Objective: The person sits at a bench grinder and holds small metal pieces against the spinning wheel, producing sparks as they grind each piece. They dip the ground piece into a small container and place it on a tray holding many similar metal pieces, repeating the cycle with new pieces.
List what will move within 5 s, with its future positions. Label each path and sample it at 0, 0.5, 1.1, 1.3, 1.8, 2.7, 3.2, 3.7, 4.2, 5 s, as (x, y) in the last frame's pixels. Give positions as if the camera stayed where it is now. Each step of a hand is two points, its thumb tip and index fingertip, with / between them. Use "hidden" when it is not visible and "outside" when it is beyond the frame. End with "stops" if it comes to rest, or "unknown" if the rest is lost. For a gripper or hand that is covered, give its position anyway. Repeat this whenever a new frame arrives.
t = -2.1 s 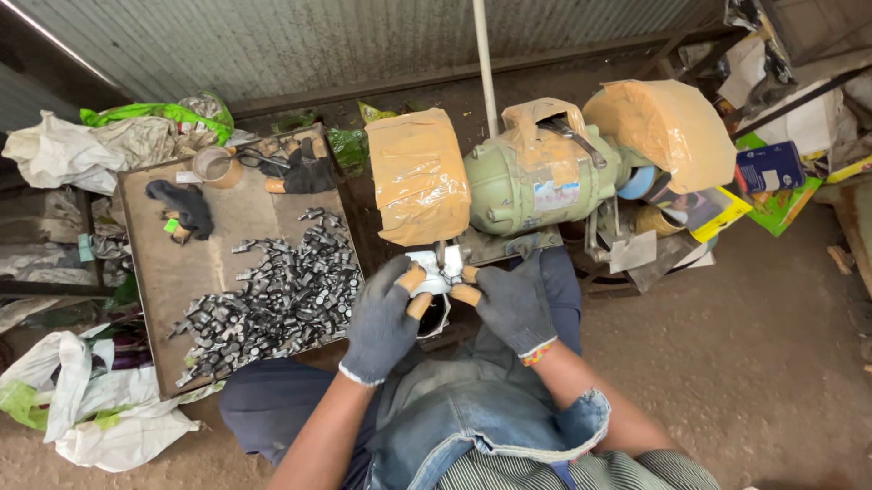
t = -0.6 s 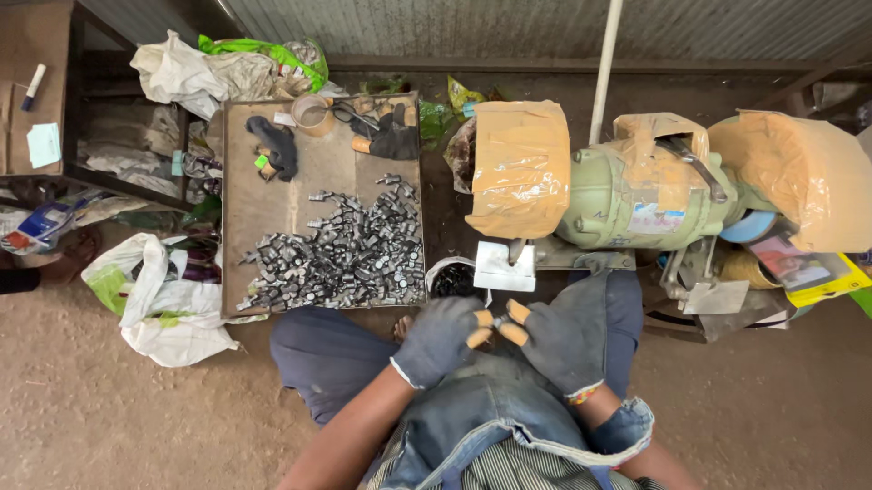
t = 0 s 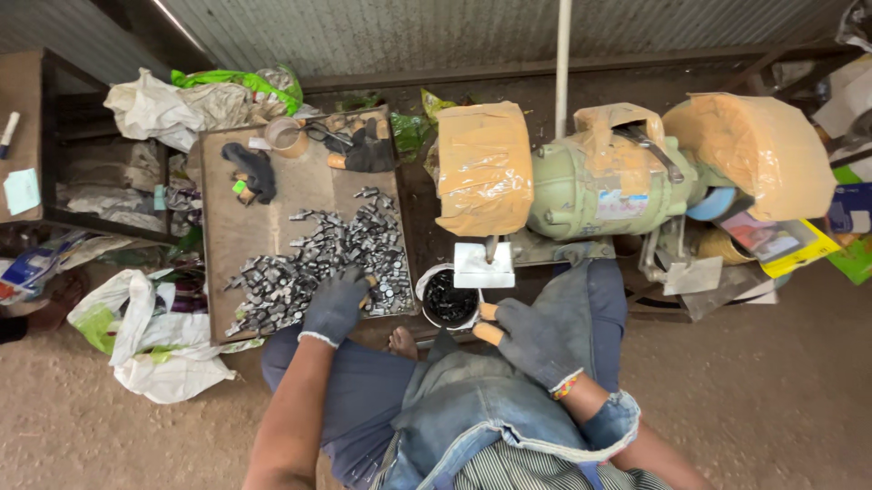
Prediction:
small metal piece: hidden hidden hidden hidden hidden hidden hidden (491, 272) (491, 264) (485, 299)
left hand: (367, 292)/(372, 279) (369, 290)/(373, 270) (477, 284)/(465, 253) (483, 274)/(470, 253) (463, 274)/(467, 262) (421, 288)/(415, 268) (389, 272)/(390, 258) (477, 276)/(465, 248) (459, 271)/(469, 257) (460, 317)/(464, 295)
right hand: (480, 334)/(484, 314) (469, 344)/(475, 318) (501, 294)/(508, 273) (496, 284)/(503, 265) (489, 275)/(490, 252) (483, 327)/(493, 311) (477, 336)/(484, 313) (499, 288)/(506, 267) (492, 275)/(493, 254) (485, 312)/(497, 290)

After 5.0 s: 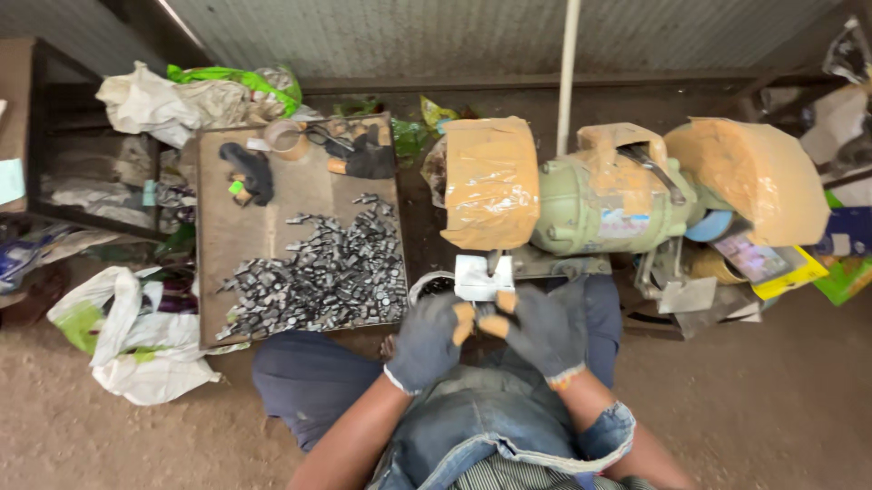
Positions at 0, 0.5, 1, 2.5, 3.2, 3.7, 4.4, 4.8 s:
small metal piece: hidden hidden hidden hidden (488, 288) (491, 278) (490, 318) hidden
left hand: (459, 330)/(463, 307) (394, 268)/(394, 248) (481, 304)/(480, 276) (401, 307)/(390, 290) (475, 300)/(476, 275) (477, 285)/(470, 272) (475, 332)/(473, 315) (388, 270)/(391, 251)
right hand: (484, 325)/(497, 303) (480, 340)/(491, 321) (494, 312)/(503, 294) (482, 335)/(494, 320) (496, 303)/(505, 286) (490, 289)/(495, 265) (489, 325)/(497, 300) (481, 334)/(487, 317)

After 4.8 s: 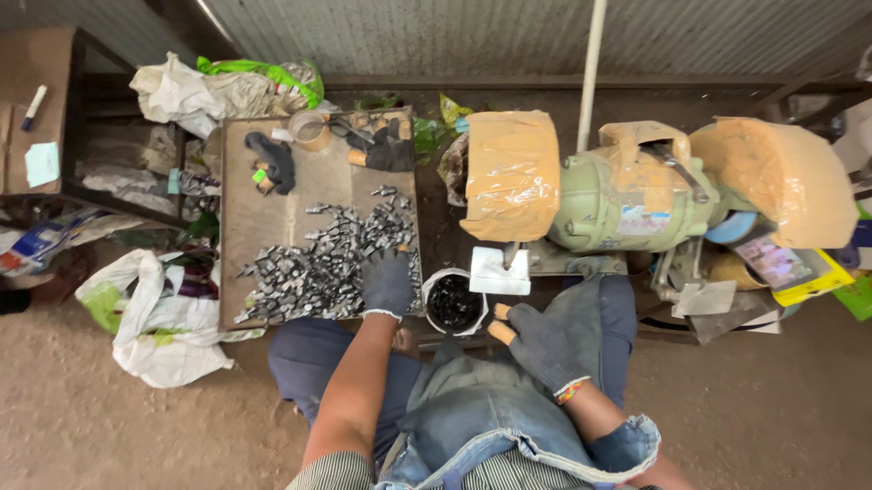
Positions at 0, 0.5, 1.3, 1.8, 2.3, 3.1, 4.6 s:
small metal piece: hidden hidden (490, 306) (510, 269) (502, 268) hidden hidden
left hand: (404, 261)/(408, 242) (407, 266)/(399, 241) (476, 304)/(481, 289) (500, 274)/(500, 255) (487, 275)/(483, 263) (405, 285)/(397, 272) (477, 279)/(480, 263)
right hand: (495, 328)/(501, 311) (478, 326)/(487, 302) (492, 320)/(498, 293) (510, 283)/(516, 265) (504, 280)/(509, 264) (497, 331)/(503, 315) (495, 277)/(507, 261)

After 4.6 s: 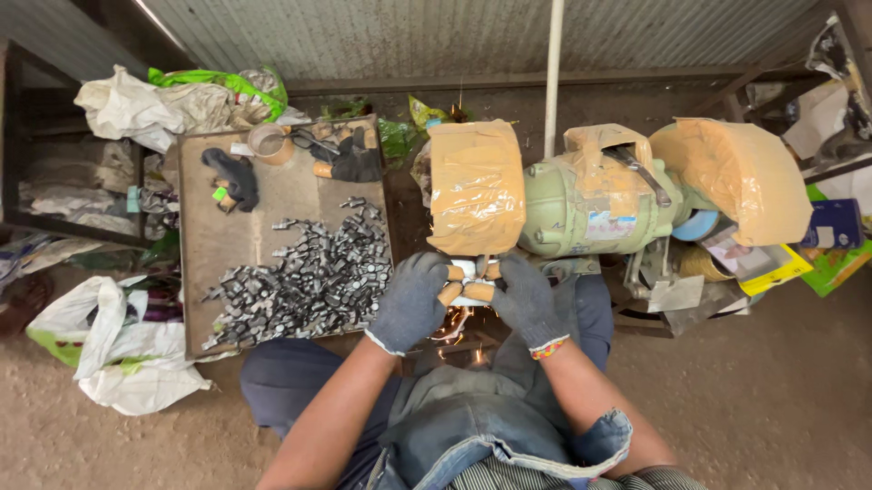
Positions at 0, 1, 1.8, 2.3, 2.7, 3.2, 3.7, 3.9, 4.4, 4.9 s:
small metal piece: hidden hidden hidden (458, 320) (478, 283) (477, 281) (465, 284) (474, 340) hidden hidden
left hand: (449, 292)/(451, 275) (402, 313)/(399, 291) (389, 337)/(394, 323) (447, 315)/(450, 306) (472, 295)/(461, 273) (461, 291)/(457, 278) (456, 302)/(451, 288) (463, 351)/(462, 329) (377, 285)/(374, 268) (397, 314)/(396, 293)
right hand: (467, 288)/(479, 271) (476, 339)/(482, 321) (446, 311)/(451, 290) (475, 338)/(476, 311) (489, 300)/(493, 284) (476, 292)/(479, 274) (469, 294)/(481, 274) (478, 347)/(479, 321) (473, 348)/(482, 333) (460, 354)/(462, 315)

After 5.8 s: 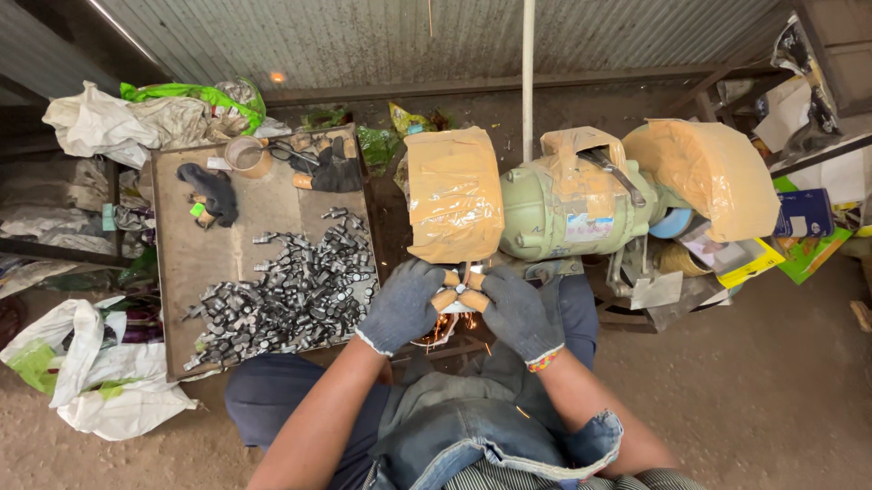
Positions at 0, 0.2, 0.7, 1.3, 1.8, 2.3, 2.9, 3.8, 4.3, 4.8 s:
small metal piece: (461, 287) (456, 285) (462, 343) hidden hidden hidden hidden hidden hidden hidden
small metal piece: hidden hidden hidden hidden hidden hidden (427, 338) (463, 287) (453, 287) hidden
left hand: (444, 296)/(448, 281) (445, 294)/(438, 280) (453, 356)/(446, 340) (350, 307)/(353, 297) (369, 321)/(359, 291) (368, 320)/(360, 301) (414, 339)/(416, 321) (451, 298)/(447, 284) (439, 297)/(436, 282) (390, 334)/(390, 311)
right hand: (464, 297)/(468, 277) (458, 296)/(463, 279) (470, 350)/(469, 326) (457, 354)/(461, 335) (448, 362)/(450, 343) (443, 365)/(447, 345) (441, 361)/(439, 319) (466, 299)/(467, 279) (454, 296)/(464, 278) (456, 351)/(463, 332)

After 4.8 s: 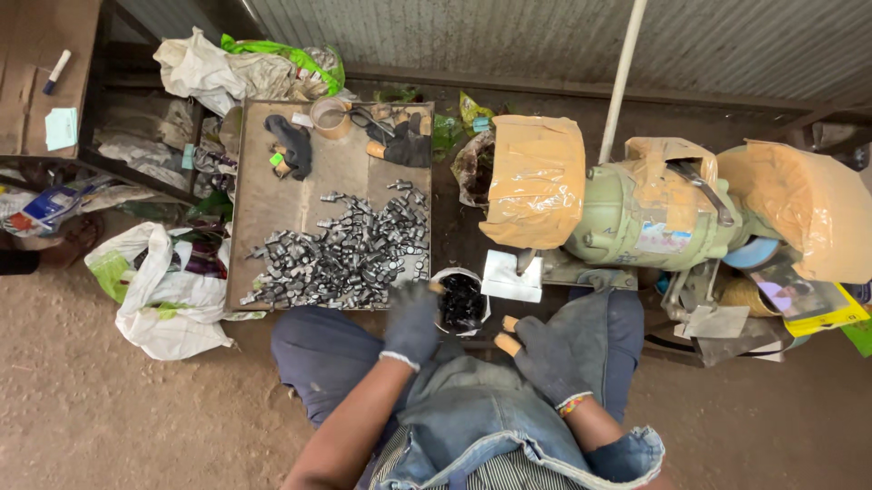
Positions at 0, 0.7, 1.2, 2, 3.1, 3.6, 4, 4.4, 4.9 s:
small metal piece: hidden hidden (519, 278) (516, 311) hidden hidden hidden hidden hidden
small metal piece: hidden hidden hidden hidden (513, 287) (519, 277) (508, 274) (508, 331) hidden
left hand: (436, 310)/(440, 289) (479, 326)/(493, 303) (507, 283)/(501, 267) (502, 321)/(498, 305) (504, 298)/(496, 271) (497, 284)/(499, 270) (496, 281)/(492, 267) (495, 339)/(495, 322) (414, 304)/(423, 288)
right hand: (498, 340)/(508, 323) (504, 328)/(506, 299) (519, 292)/(523, 274) (516, 315)/(527, 292) (525, 309)/(527, 289) (520, 289)/(523, 268) (508, 284)/(521, 269) (510, 335)/(515, 313) (497, 339)/(508, 327)

